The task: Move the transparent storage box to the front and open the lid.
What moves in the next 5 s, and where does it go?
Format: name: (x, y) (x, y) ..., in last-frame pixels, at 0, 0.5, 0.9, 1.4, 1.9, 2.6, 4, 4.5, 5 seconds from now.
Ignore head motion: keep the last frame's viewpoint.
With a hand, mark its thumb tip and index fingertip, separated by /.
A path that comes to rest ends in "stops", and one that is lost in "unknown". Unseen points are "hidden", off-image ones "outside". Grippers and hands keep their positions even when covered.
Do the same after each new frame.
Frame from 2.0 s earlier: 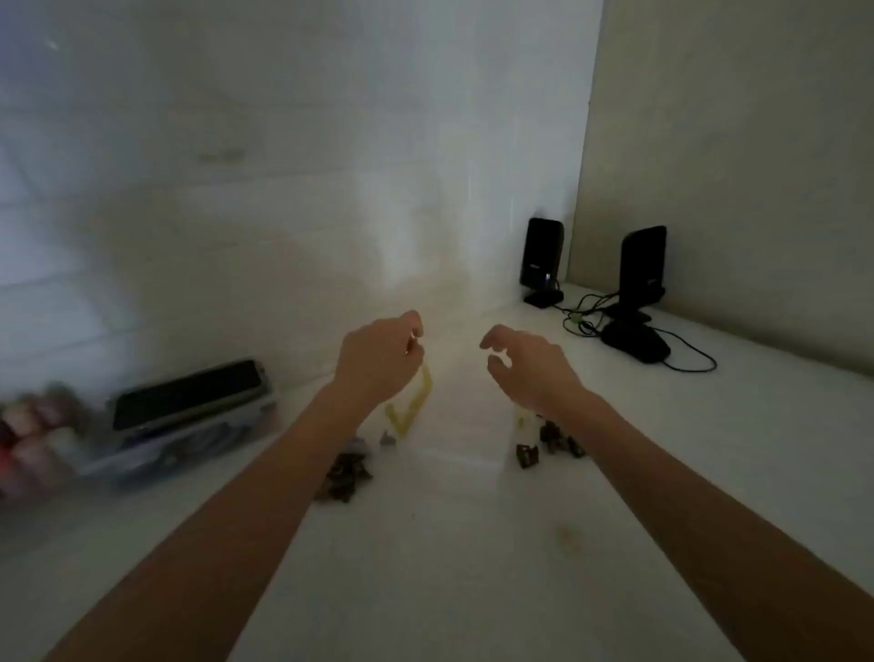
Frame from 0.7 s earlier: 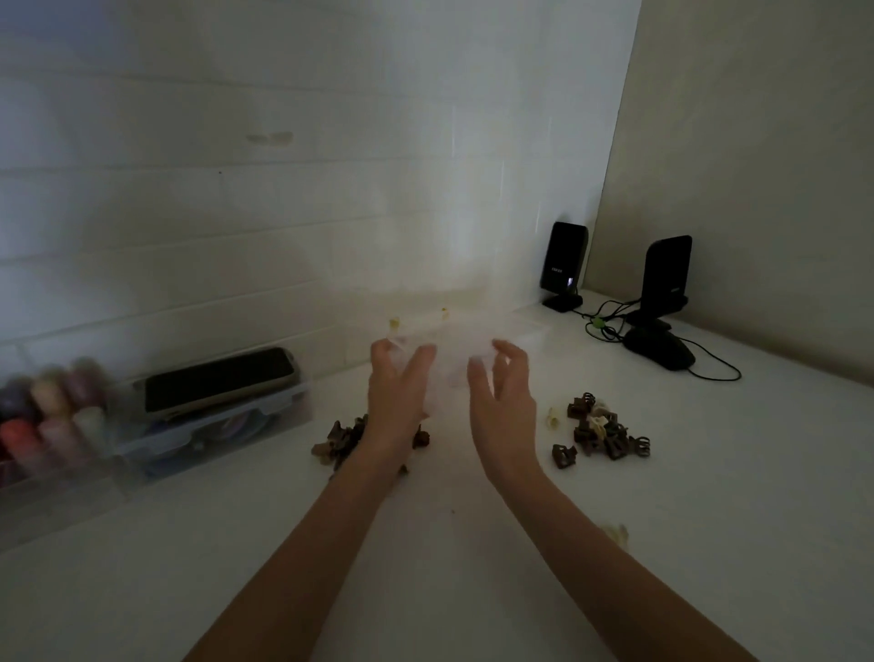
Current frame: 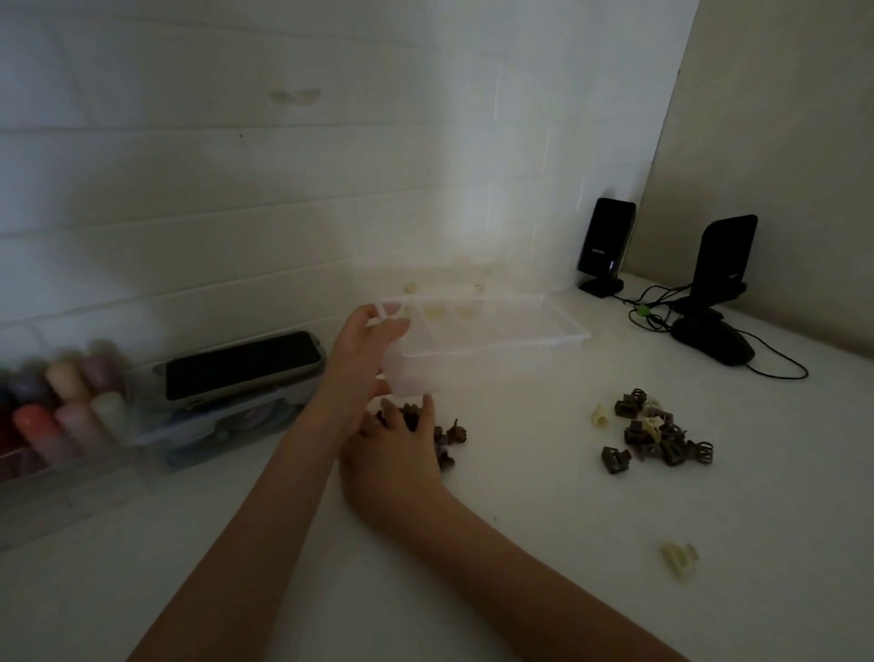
transparent storage box with yellow handle: (471, 341) (446, 358) (465, 373) (475, 394) (475, 394) (475, 394) (454, 383) (465, 389) (491, 403)
tan flower hair clip: hidden hidden hidden hidden hidden (728, 583) (728, 583) (728, 583) (696, 556)
left hand: (407, 320)/(407, 306) (394, 343)/(392, 331) (400, 383)/(378, 384) (429, 388)/(366, 356) (599, 392)/(581, 394) (612, 359)/(606, 375) (409, 389)/(359, 395) (406, 381)/(401, 391) (408, 396)/(416, 409)
right hand: (340, 442)/(342, 404) (504, 432)/(491, 398) (630, 361)/(614, 343) (631, 396)/(605, 387) (654, 440)/(666, 423) (763, 423)/(714, 430) (729, 433)/(709, 416) (684, 488)/(679, 451) (661, 561)/(668, 526)

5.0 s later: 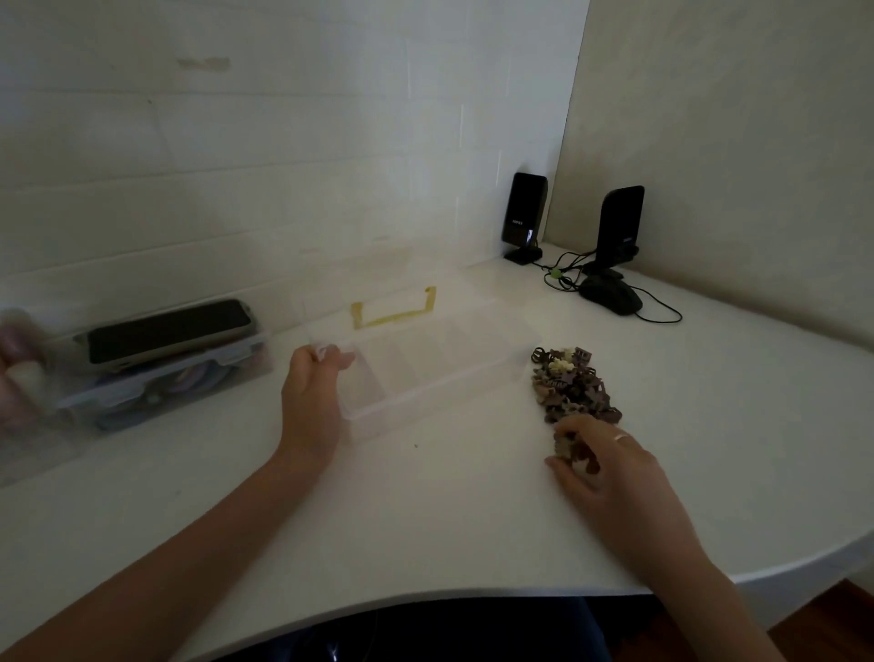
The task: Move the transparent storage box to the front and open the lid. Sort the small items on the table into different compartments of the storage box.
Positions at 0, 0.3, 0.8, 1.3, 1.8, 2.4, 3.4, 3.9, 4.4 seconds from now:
transparent storage box with yellow handle: (417, 355) (424, 346) (434, 330) (421, 339) (419, 339) (418, 340) (413, 323) (417, 336) (413, 335)
tan flower hair clip: (564, 445) (444, 382) (377, 365) (346, 400) stops
dark brown flower hair clip: hidden hidden hidden hidden hidden hidden (372, 344) (344, 388) (344, 388)
left hand: (334, 348)/(342, 358) (342, 337)/(346, 329) (340, 333)/(342, 298) (322, 329)/(326, 306) stops
right hand: (547, 460)/(552, 432) (442, 404)/(453, 369) (383, 379)/(380, 349) (524, 365)/(516, 357) (533, 394)/(551, 359) (529, 395)/(520, 385) (378, 354)/(380, 312) (516, 368)/(524, 348) (508, 391)/(510, 347)

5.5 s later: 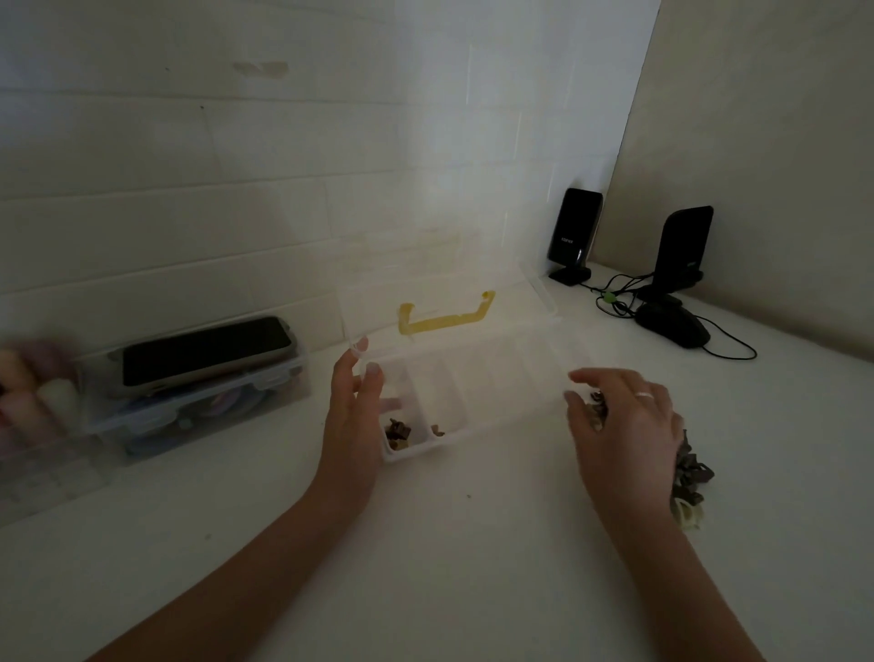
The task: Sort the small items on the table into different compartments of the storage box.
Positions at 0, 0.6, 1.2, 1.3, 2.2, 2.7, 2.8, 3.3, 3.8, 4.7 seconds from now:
transparent storage box with yellow handle: (462, 362) (456, 360) (452, 359) (449, 356) (449, 360) (449, 360) (448, 360) (449, 361) (442, 360) (457, 356)
grey-olive flower hair clip: hidden (591, 415) (457, 399) (412, 389) (392, 434) stops
cream flower hair clip: hidden hidden (628, 407) (628, 407) (606, 407) (604, 409) (602, 411) (573, 400) (566, 391) (446, 407)
left hand: (369, 363)/(371, 334) (364, 362)/(365, 336) (363, 361)/(366, 336) (367, 359)/(365, 335) (359, 361)/(360, 335) (358, 360)/(360, 336) (358, 360)/(360, 336) (358, 360)/(360, 336) (358, 362)/(357, 337) (378, 386)/(370, 330)
right hand: (572, 394)/(571, 377) (579, 419)/(588, 401) (444, 408)/(450, 379) (401, 401)/(397, 368) (599, 414)/(595, 392) (610, 421)/(611, 404) (607, 419)/(606, 404) (586, 406)/(579, 380) (550, 400)/(560, 381) (453, 419)/(449, 401)

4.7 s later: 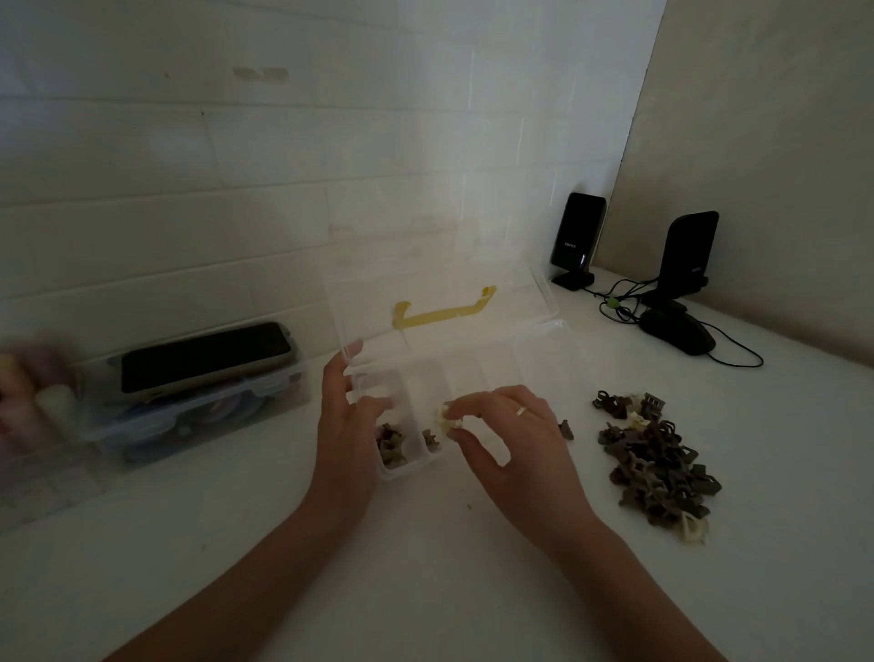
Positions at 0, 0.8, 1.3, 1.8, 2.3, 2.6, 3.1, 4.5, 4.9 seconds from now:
transparent storage box with yellow handle: (457, 364) (457, 363) (457, 366) (452, 365) (471, 363) (472, 365) (482, 370) (479, 371) (469, 370)
cream flower hair clip: (445, 419) (390, 435) stops
grey-brown star hair clip: (565, 430) (565, 430) (565, 430) (543, 416) (486, 427) (486, 425) (442, 435) (462, 407) (430, 438)
left hand: (378, 394)/(370, 337) (378, 398)/(372, 340) (378, 399)/(370, 341) (375, 396)/(365, 341) (391, 405)/(383, 343) (385, 403)/(380, 340) (382, 428)/(385, 341) (383, 414)/(386, 343) (388, 402)/(381, 345)
right hand: (453, 428)/(449, 410) (428, 419)/(433, 423) (569, 427)/(585, 406) (531, 420)/(534, 410) (481, 433)/(483, 424) (483, 429)/(482, 419) (467, 440)/(430, 405) (459, 391)/(474, 404) (595, 356)/(598, 361)

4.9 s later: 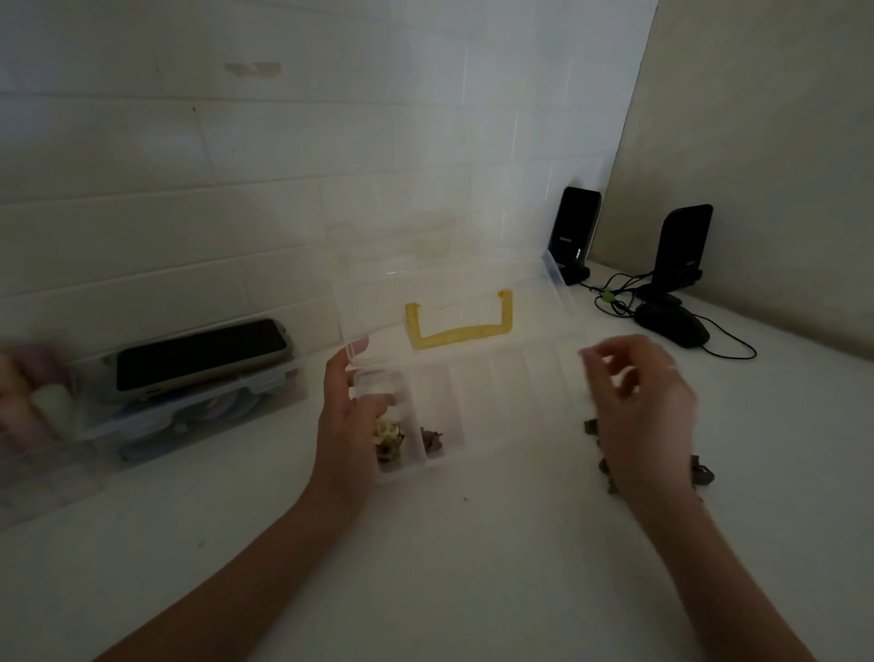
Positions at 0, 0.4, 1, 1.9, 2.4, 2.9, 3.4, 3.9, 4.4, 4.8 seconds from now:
transparent storage box with yellow handle: (464, 364) (454, 365) (451, 364) (445, 358) (449, 363) (450, 364) (450, 361) (452, 365) stops
dark flower hair clip: hidden hidden (599, 398) (369, 415) stops
brown star hair clip: hidden hidden (586, 448) (586, 448) (586, 448) (575, 432) (454, 383) (428, 420) stops
dark round openwork hair clip: hidden (599, 394) (599, 394) (599, 394) (599, 394) (599, 394) (599, 394) (599, 394) (597, 391) (585, 373)
left hand: (384, 397)/(376, 341) (370, 395)/(369, 345) (366, 393)/(365, 347) (356, 369)/(362, 346) (354, 367)/(359, 349) (358, 370)/(358, 352) (358, 369)/(362, 346) (355, 370)/(358, 349) stops
right hand: (589, 349)/(591, 354) (610, 423)/(600, 402) (588, 399)/(586, 378) (402, 394)/(393, 383) (615, 417)/(599, 417) (567, 438)/(560, 431) (459, 382)/(450, 368) (573, 346)/(565, 342) (589, 388)/(583, 384) (562, 378)/(578, 354)

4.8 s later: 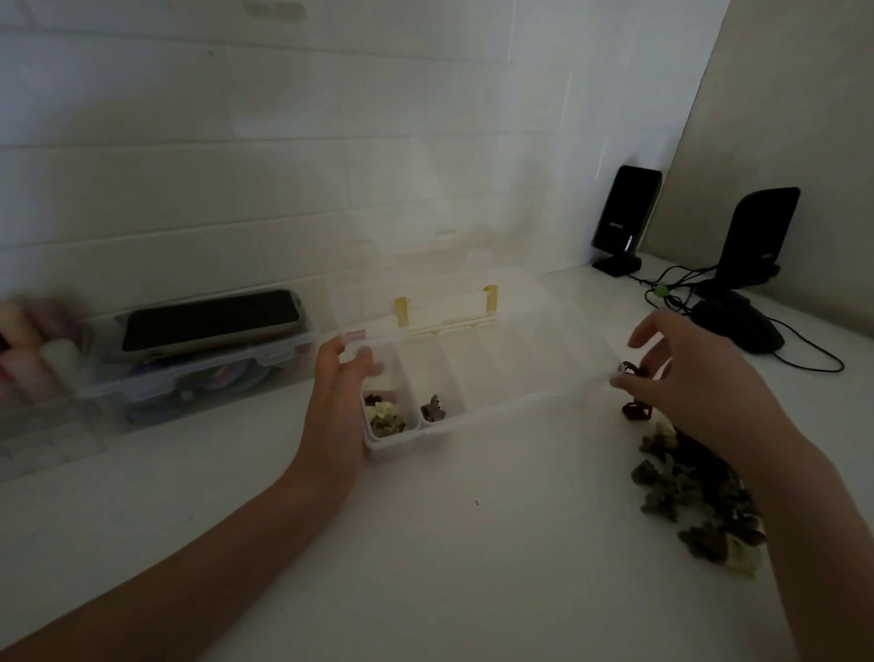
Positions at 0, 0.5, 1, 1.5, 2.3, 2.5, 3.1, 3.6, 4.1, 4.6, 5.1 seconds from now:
transparent storage box with yellow handle: (467, 355) (470, 350) (466, 351) (469, 351) (466, 351) (466, 353) (477, 341) (468, 337) stops
dark round openwork hair clip: (630, 371) (541, 340) (482, 415) stops
brown square hair clip: (636, 411) (635, 404) (633, 398) (632, 393) (569, 332) (550, 335) (509, 358) (517, 358) (498, 401) stops
taupe square hair clip: hidden hidden hidden hidden hidden hidden (708, 412) (708, 412) (678, 398) (653, 387) (633, 378)
left hand: (360, 345)/(371, 332) (368, 352)/(370, 328) (373, 358)/(372, 330) (372, 354)/(374, 332) (368, 353)/(372, 329) (367, 353)/(372, 333) (386, 374)/(375, 310) (373, 372)/(364, 305) (378, 368)/(363, 306) (362, 363)/(363, 311) (360, 362)/(361, 308)
right hand: (601, 375)/(622, 350) (528, 348)/(519, 326) (590, 333)/(577, 323) (617, 397)/(614, 386) (566, 341)/(568, 290) (553, 344)/(559, 295) (519, 370)/(507, 344) (526, 362)/(512, 335) (638, 341)/(611, 326) (674, 398)/(670, 390) (636, 366)/(613, 365)

